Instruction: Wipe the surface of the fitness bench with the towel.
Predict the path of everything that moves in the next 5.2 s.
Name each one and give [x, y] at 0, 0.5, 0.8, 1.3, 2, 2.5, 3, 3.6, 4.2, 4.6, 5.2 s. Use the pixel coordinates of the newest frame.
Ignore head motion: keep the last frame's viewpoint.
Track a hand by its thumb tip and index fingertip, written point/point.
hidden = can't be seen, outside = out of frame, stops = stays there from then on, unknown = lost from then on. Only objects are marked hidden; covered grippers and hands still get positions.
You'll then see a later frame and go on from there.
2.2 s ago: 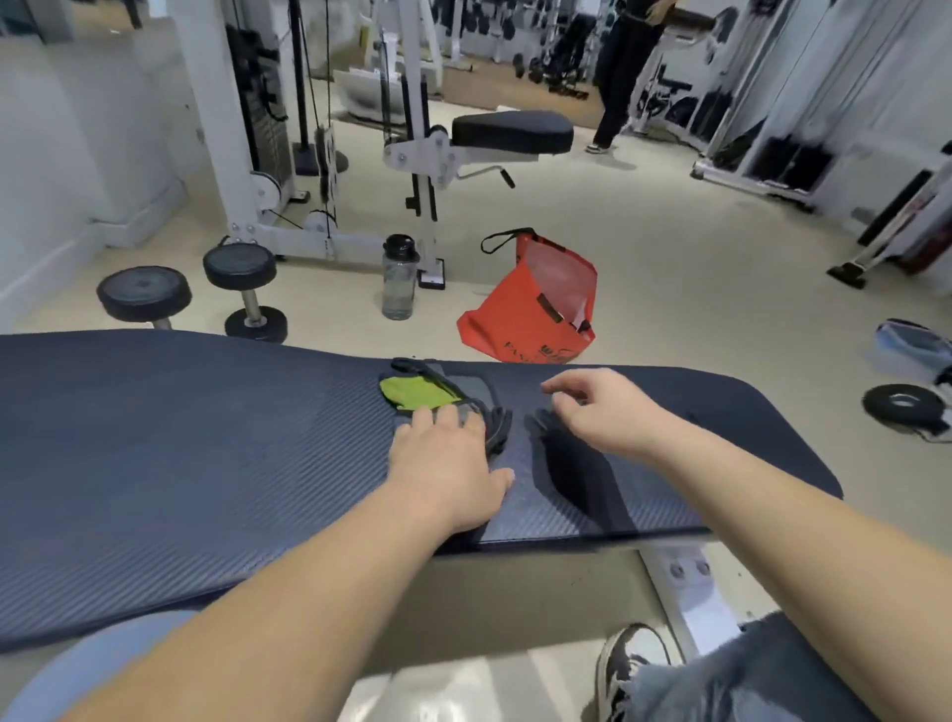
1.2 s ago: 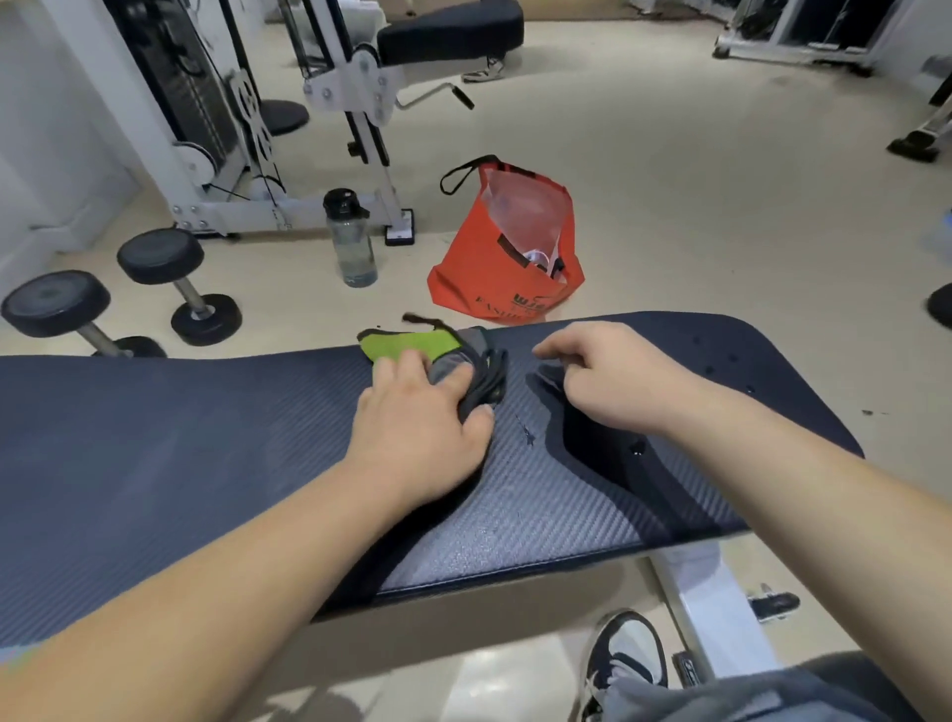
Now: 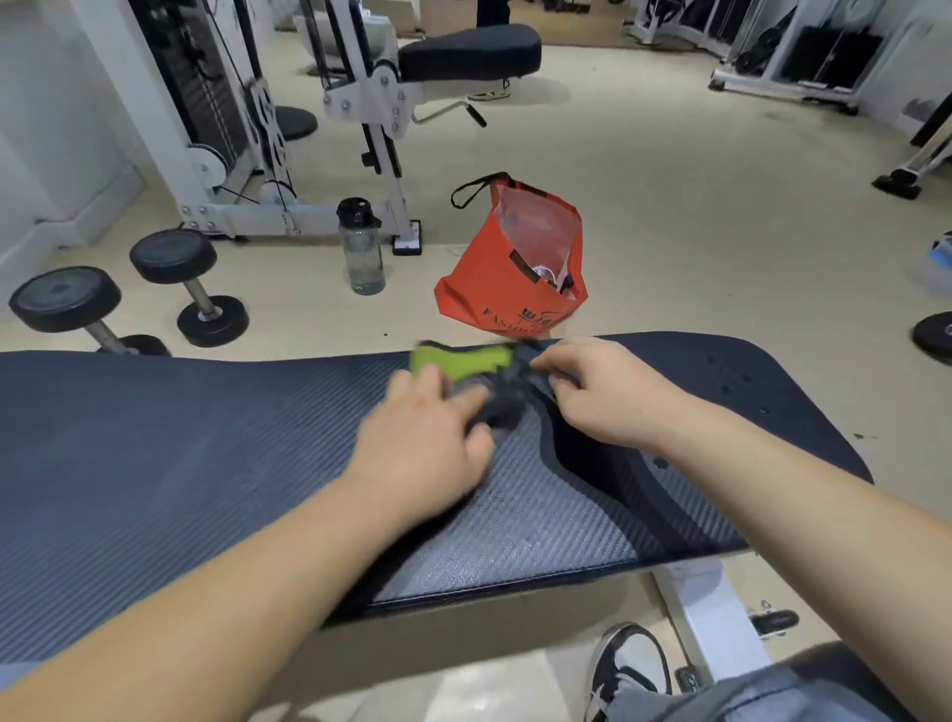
gray and green towel: [476, 383] [444, 389] [474, 391] [462, 393] [585, 374] [633, 406] [602, 351] [710, 419] [681, 357] [827, 464] [791, 433]
left hand: [488, 428]/[483, 392] [480, 437]/[470, 398] [486, 438]/[489, 395] [518, 442]/[493, 401] [617, 408]/[596, 383] [688, 430]/[628, 408] [642, 370]/[596, 352] [776, 462]/[698, 425] [707, 368]/[663, 333] [846, 498]/[847, 449] [805, 450]/[801, 412]
right hand: [560, 376]/[533, 367] [541, 379]/[521, 373] [550, 381]/[525, 376] [576, 389]/[559, 377] [721, 392]/[707, 362] [756, 455]/[796, 436] [735, 457]/[779, 432] [807, 411]/[794, 425] [842, 397]/[815, 407] [909, 365]/[849, 402] [927, 357]/[837, 397]

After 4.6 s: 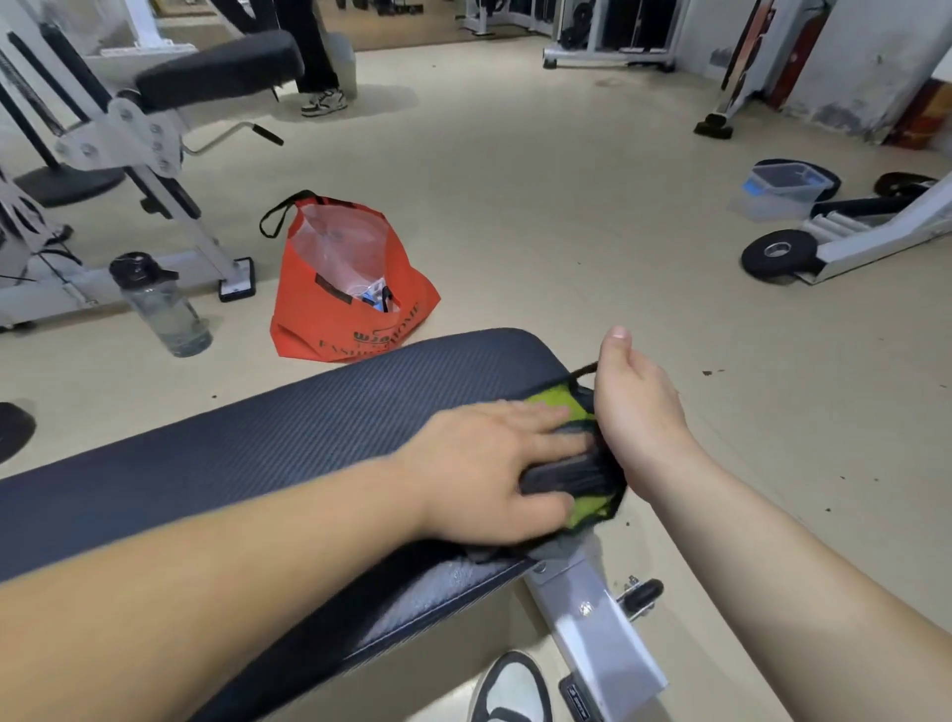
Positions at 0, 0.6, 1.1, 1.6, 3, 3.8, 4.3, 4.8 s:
gray and green towel: [561, 462] [521, 435] [561, 388] [509, 492] [304, 544] [417, 477] [483, 377] [557, 419]
left hand: [569, 503]/[589, 434] [521, 458]/[541, 404] [586, 405]/[576, 372] [500, 543]/[532, 467] [283, 679]/[307, 573] [357, 434]/[338, 371] [477, 402]/[477, 356] [529, 441]/[538, 395]
right hand: [624, 327]/[590, 379] [628, 317]/[585, 374] [607, 309]/[593, 335] [555, 318]/[570, 390] [343, 647]/[292, 515] [494, 379]/[503, 362] [569, 339]/[559, 385] [607, 306]/[570, 363]

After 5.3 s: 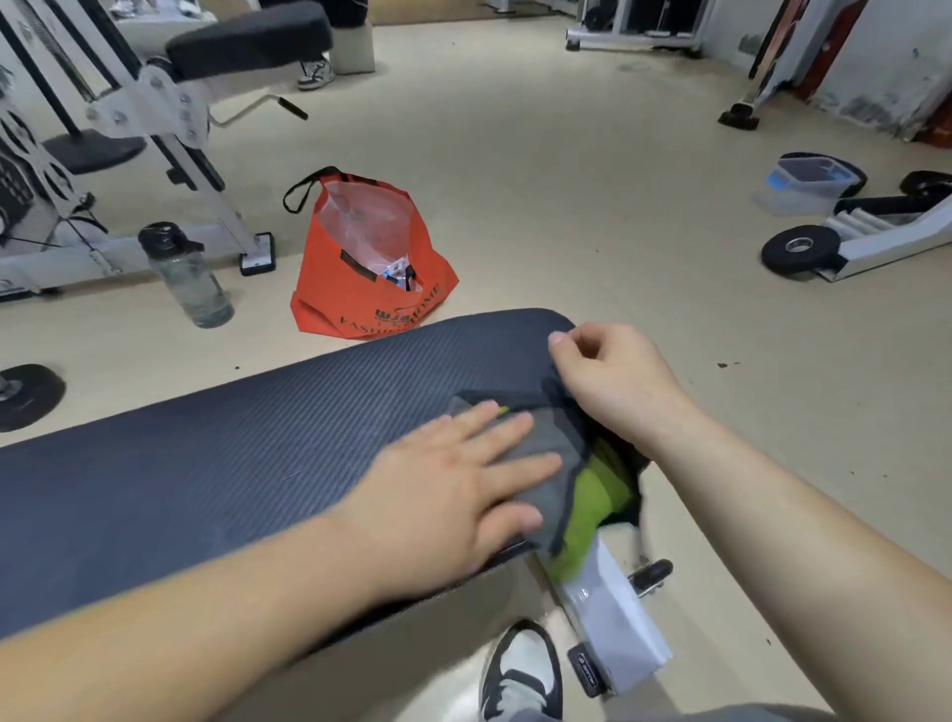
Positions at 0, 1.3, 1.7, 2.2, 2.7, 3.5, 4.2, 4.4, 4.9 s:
gray and green towel: [553, 469] [276, 398] [239, 412] [105, 450] outside outside outside outside outside
left hand: [529, 510]/[543, 459] [287, 433]/[270, 392] [223, 448]/[225, 398] [92, 500]/[82, 456] outside outside outside outside outside
right hand: [558, 332]/[564, 374] [352, 374]/[354, 364] [302, 388]/[308, 378] [218, 415]/[232, 402] [79, 464]/[105, 441] outside/[28, 455] outside outside outside

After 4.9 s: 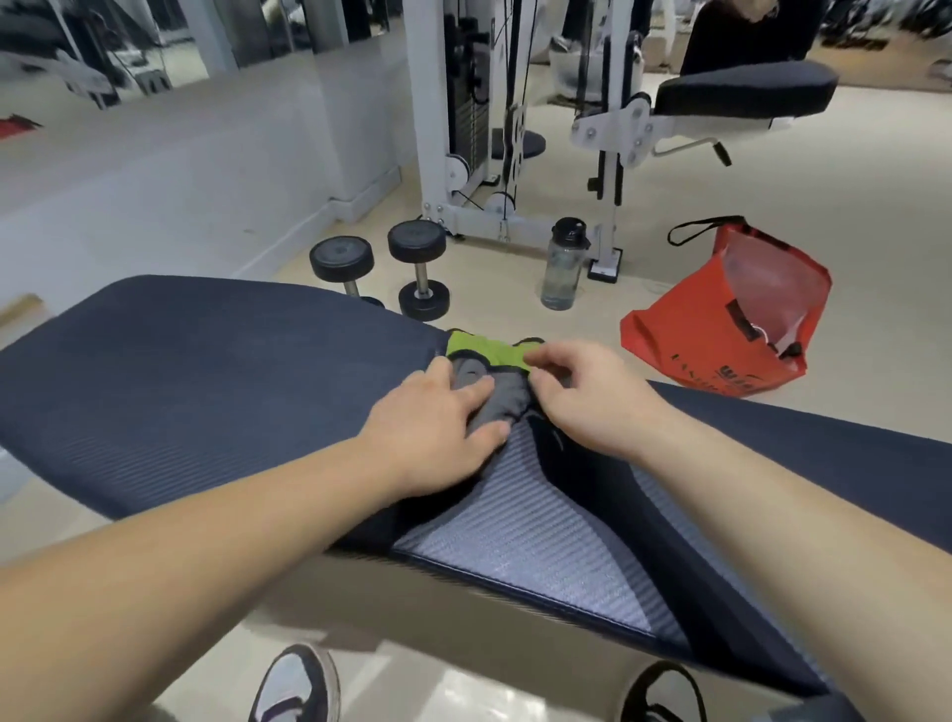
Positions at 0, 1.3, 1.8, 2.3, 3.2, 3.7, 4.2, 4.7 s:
gray and green towel: [492, 375] [444, 373] [391, 332] [291, 343] [254, 311] [164, 287] outside [153, 282]
left hand: [506, 421]/[497, 376] [227, 394]/[254, 385] [186, 387]/[210, 374] [127, 380]/[163, 365] [34, 396]/[66, 380] outside/[5, 393] outside outside
right hand: [535, 375]/[521, 361] [385, 399]/[448, 382] [372, 351]/[418, 335] [267, 370]/[315, 341] [218, 337]/[263, 330] [138, 306]/[186, 292] outside/[20, 359] [130, 300]/[179, 285]

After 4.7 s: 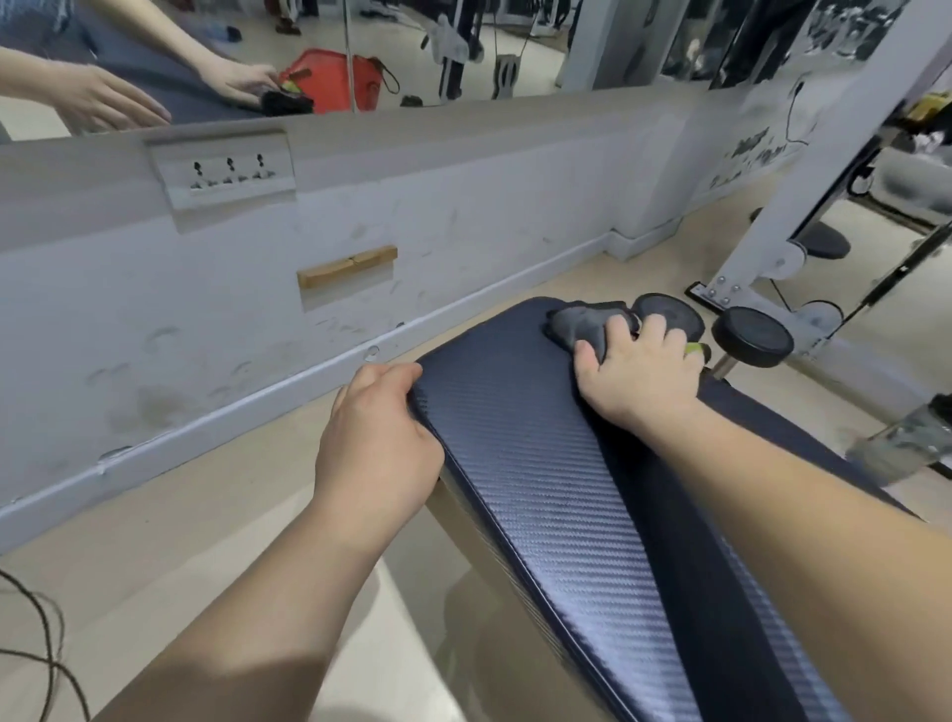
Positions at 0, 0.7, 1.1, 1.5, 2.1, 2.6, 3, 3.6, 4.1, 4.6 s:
gray and green towel: [607, 330] [539, 425] [584, 600] [625, 689] [437, 397] [511, 307] [687, 345] outside outside outside
left hand: [394, 415]/[419, 362] [570, 470]/[499, 438] [640, 692]/[577, 666] outside [441, 406]/[394, 413] [507, 308]/[492, 309] [693, 345]/[659, 348] outside outside outside
right hand: [584, 344]/[618, 339] [631, 471]/[588, 428] [735, 610]/[699, 597] [717, 639]/[689, 594] [583, 465]/[588, 433] [660, 373]/[664, 380] [805, 420]/[809, 443] outside outside unknown

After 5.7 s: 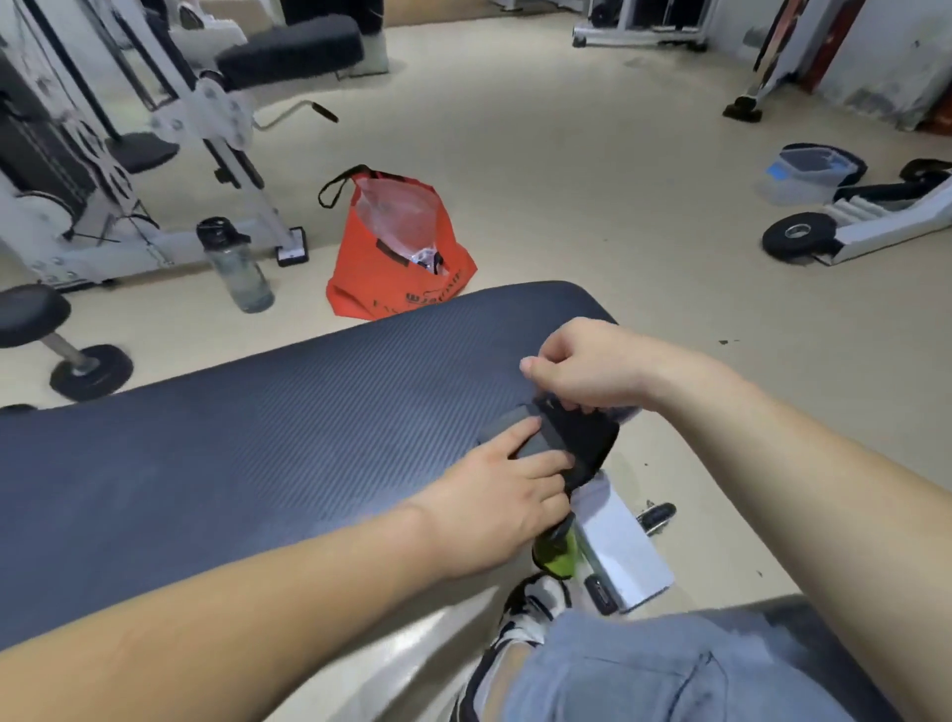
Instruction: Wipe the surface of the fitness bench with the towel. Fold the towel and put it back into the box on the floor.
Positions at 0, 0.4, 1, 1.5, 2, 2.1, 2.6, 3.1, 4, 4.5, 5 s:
gray and green towel: [555, 462] [310, 578] outside outside outside outside outside outside outside hidden hidden
left hand: [525, 502]/[541, 500] [262, 632]/[281, 616] outside outside outside outside outside outside outside unknown
right hand: [526, 360]/[558, 395] [233, 517]/[266, 517] outside outside outside outside outside outside outside/[21, 97] unknown

